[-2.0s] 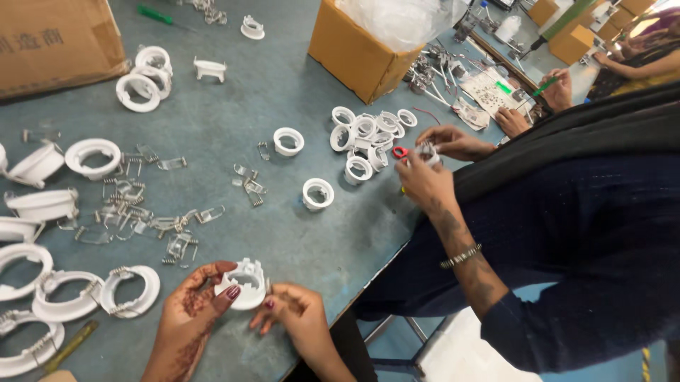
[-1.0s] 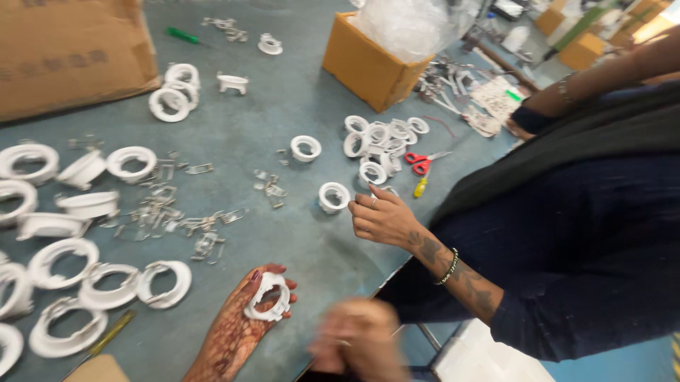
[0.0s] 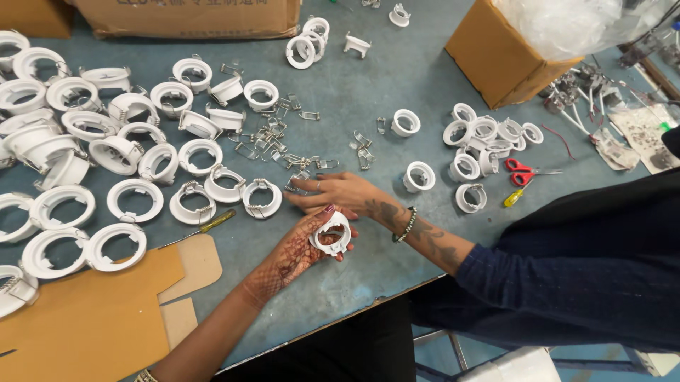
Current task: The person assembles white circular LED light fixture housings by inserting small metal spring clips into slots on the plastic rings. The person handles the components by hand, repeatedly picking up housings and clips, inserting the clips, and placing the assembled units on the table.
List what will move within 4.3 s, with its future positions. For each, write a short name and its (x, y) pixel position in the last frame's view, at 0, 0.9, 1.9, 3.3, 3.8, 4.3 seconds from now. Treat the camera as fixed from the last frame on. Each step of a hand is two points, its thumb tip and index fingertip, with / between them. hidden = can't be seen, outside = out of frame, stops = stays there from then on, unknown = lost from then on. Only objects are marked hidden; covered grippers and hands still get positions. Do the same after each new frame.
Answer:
white plastic ring housing: (330, 233) (337, 248) (338, 261) (335, 290) (340, 275) (343, 262)
metal spring clip: hidden (349, 268) (344, 295) (352, 269) (361, 269) (360, 261)
left hand: (327, 209)/(350, 218) (327, 225)/(351, 249) (357, 283)/(355, 248) (358, 263)/(366, 277) (361, 259)/(353, 256) (364, 251)/(360, 255)
right hand: (321, 193)/(294, 200) (327, 181)/(320, 172) (321, 246)/(313, 230) (359, 270)/(356, 258) (364, 269)/(356, 271) (364, 262)/(363, 273)

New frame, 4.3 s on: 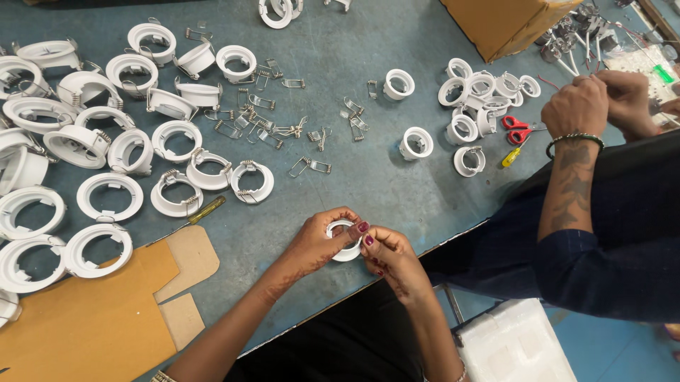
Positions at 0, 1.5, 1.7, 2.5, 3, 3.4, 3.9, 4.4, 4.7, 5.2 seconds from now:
white plastic ring housing: (343, 241) (353, 249) (350, 242) (299, 200) (324, 232) (332, 242) (337, 256) (336, 255) (351, 233) (352, 237)
metal spring clip: (361, 238) (370, 249) (366, 241) hidden hidden hidden hidden hidden (338, 246) (359, 252)
metal spring clip: (320, 167) (320, 167) (320, 167) (316, 160) (344, 199) (355, 210) (360, 224) (361, 228) (379, 224) (363, 212)
left hand: (365, 228)/(360, 231) (366, 251)/(358, 240) (357, 238)/(356, 227) (280, 164)/(289, 170) (338, 201)/(336, 201) (350, 216)/(349, 213) (357, 222)/(357, 227) (355, 218)/(356, 227) (342, 215)/(358, 203) (339, 204)/(368, 214)
right hand: (366, 239)/(365, 250) (377, 240)/(375, 237) (375, 249)/(369, 236) (326, 166)/(330, 154) (355, 200)/(350, 185) (365, 216)/(357, 206) (368, 230)/(368, 220) (365, 235)/(367, 220) (383, 231)/(376, 216) (373, 222)/(371, 202)

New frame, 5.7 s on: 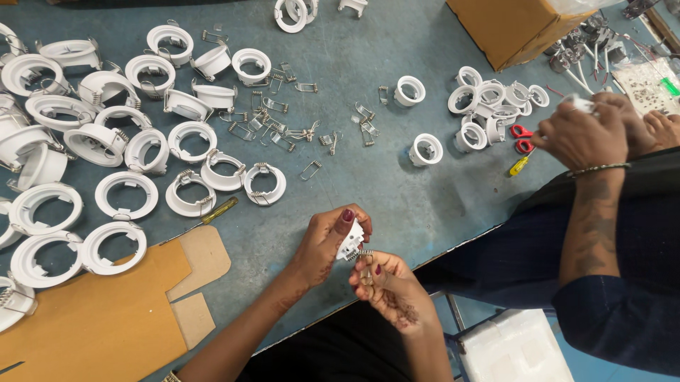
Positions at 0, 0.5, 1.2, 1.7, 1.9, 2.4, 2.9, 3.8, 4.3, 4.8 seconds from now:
white plastic ring housing: (350, 241) (349, 240) (356, 255) (351, 239) (351, 246) (349, 266) (348, 252) (353, 246) stops
metal spring clip: (364, 262) (363, 273) (370, 284) (373, 253) (369, 246) (364, 247) (366, 240) (373, 238) (375, 244) (372, 245)
left hand: (348, 213)/(365, 236) (379, 246)/(366, 243) (378, 274)/(370, 236) (373, 241)/(353, 209) (372, 230)/(359, 213) (371, 237)/(369, 275) (358, 229)/(355, 230) (369, 235)/(367, 236) (369, 247)/(359, 234) (370, 248)/(358, 239)
right hand: (371, 268)/(359, 266) (369, 271)/(357, 263) (368, 279)/(363, 269) (371, 245)/(367, 249) (372, 240)/(369, 240) (376, 238)/(364, 233) (369, 243)/(364, 244) (378, 238)/(375, 242) (379, 234)/(378, 230) (379, 237)/(375, 229)

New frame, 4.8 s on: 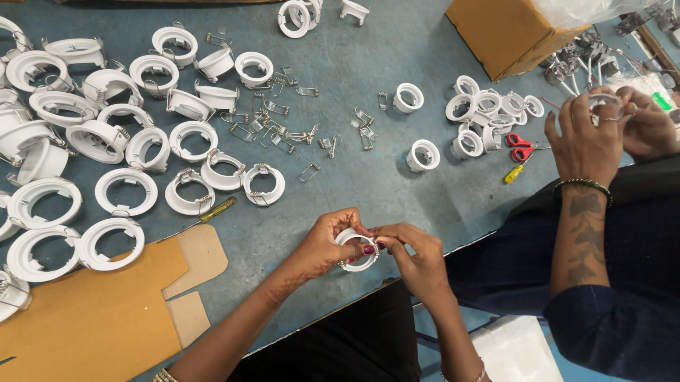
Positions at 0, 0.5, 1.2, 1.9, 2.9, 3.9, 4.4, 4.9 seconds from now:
white plastic ring housing: (356, 249) (328, 217) (164, 240) stops
white plastic ring housing: (423, 155) (423, 155) (426, 157) (318, 197) (326, 236) (323, 224) (337, 222) (332, 228)
metal spring clip: (374, 246) (345, 219) hidden hidden hidden hidden hidden hidden
metal spring clip: hidden hidden hidden (357, 148) (344, 215) (371, 216) (361, 211) (360, 233)
left hand: (372, 249)/(361, 240) (344, 207)/(342, 204) (198, 267)/(171, 210) (318, 187)/(323, 186) (338, 216)/(337, 219) (324, 202)/(330, 200) (324, 206)/(350, 202) (323, 201)/(346, 213)
right hand: (382, 239)/(378, 231) (379, 250)/(379, 202) (420, 168)/(428, 161) (350, 147)/(350, 140) (352, 218)/(353, 207) (372, 223)/(360, 213) (363, 221)/(361, 206) (366, 241)/(350, 238)

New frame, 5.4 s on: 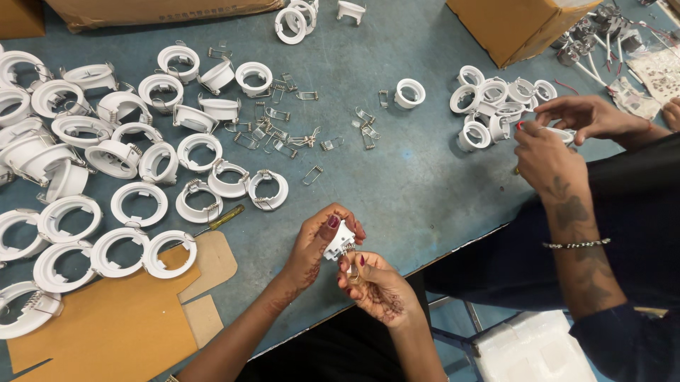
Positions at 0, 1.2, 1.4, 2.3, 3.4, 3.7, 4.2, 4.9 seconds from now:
white plastic ring housing: (338, 241) (343, 253) (343, 255) (348, 246) (342, 236) (339, 233) (332, 232) (342, 253)
metal spring clip: (351, 263) (354, 273) (355, 275) (367, 276) (355, 260) (353, 255) (353, 243) (358, 232)
left hand: (332, 219)/(352, 231) (355, 266)/(351, 255) (365, 262)/(355, 241) (376, 256)/(363, 237) (370, 240)/(348, 227) (363, 233)/(345, 215) (355, 223)/(334, 205) (357, 222)/(365, 225)
right hand: (359, 259)/(347, 268) (366, 268)/(350, 267) (362, 271)/(347, 269) (366, 266)/(358, 265) (356, 253)/(358, 253) (353, 249)/(347, 245) (354, 235)/(348, 234) (366, 229)/(355, 219)

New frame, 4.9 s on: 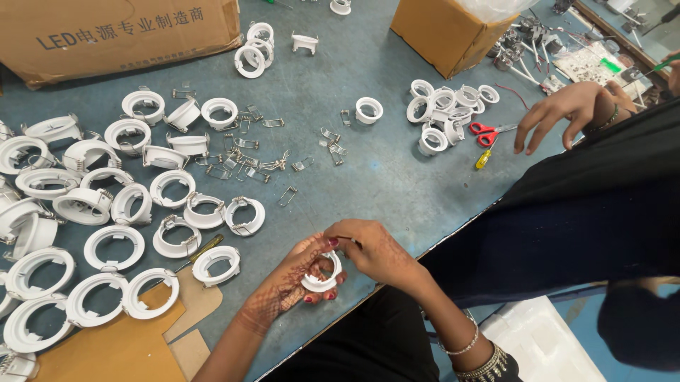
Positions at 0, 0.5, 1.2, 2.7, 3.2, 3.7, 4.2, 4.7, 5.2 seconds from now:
white plastic ring housing: (321, 271) (320, 271) (317, 260) (328, 262) (307, 242) (309, 249) (311, 251) (312, 252) (315, 254)
metal spring clip: (333, 247) (336, 251) (334, 246) (341, 257) (318, 234) (324, 244) (324, 249) (326, 249) (330, 259)
metal spring clip: hidden hidden hidden hidden (335, 151) (336, 148) (337, 146) (335, 154) (335, 226)
left hand: (331, 237)/(340, 240) (331, 240)/(331, 238) (329, 239)/(331, 244) (335, 259)/(333, 248) (304, 228)/(304, 218) (313, 230)/(313, 226) (317, 231)/(318, 230) (317, 232)/(319, 230) (331, 236)/(328, 226)
right hand: (340, 244)/(328, 235) (339, 256)/(335, 255) (339, 249)/(344, 262) (347, 252)/(346, 249) (303, 191)/(299, 179) (304, 168)/(299, 160) (347, 143)/(344, 137) (346, 154)/(341, 147) (342, 230)/(336, 214)

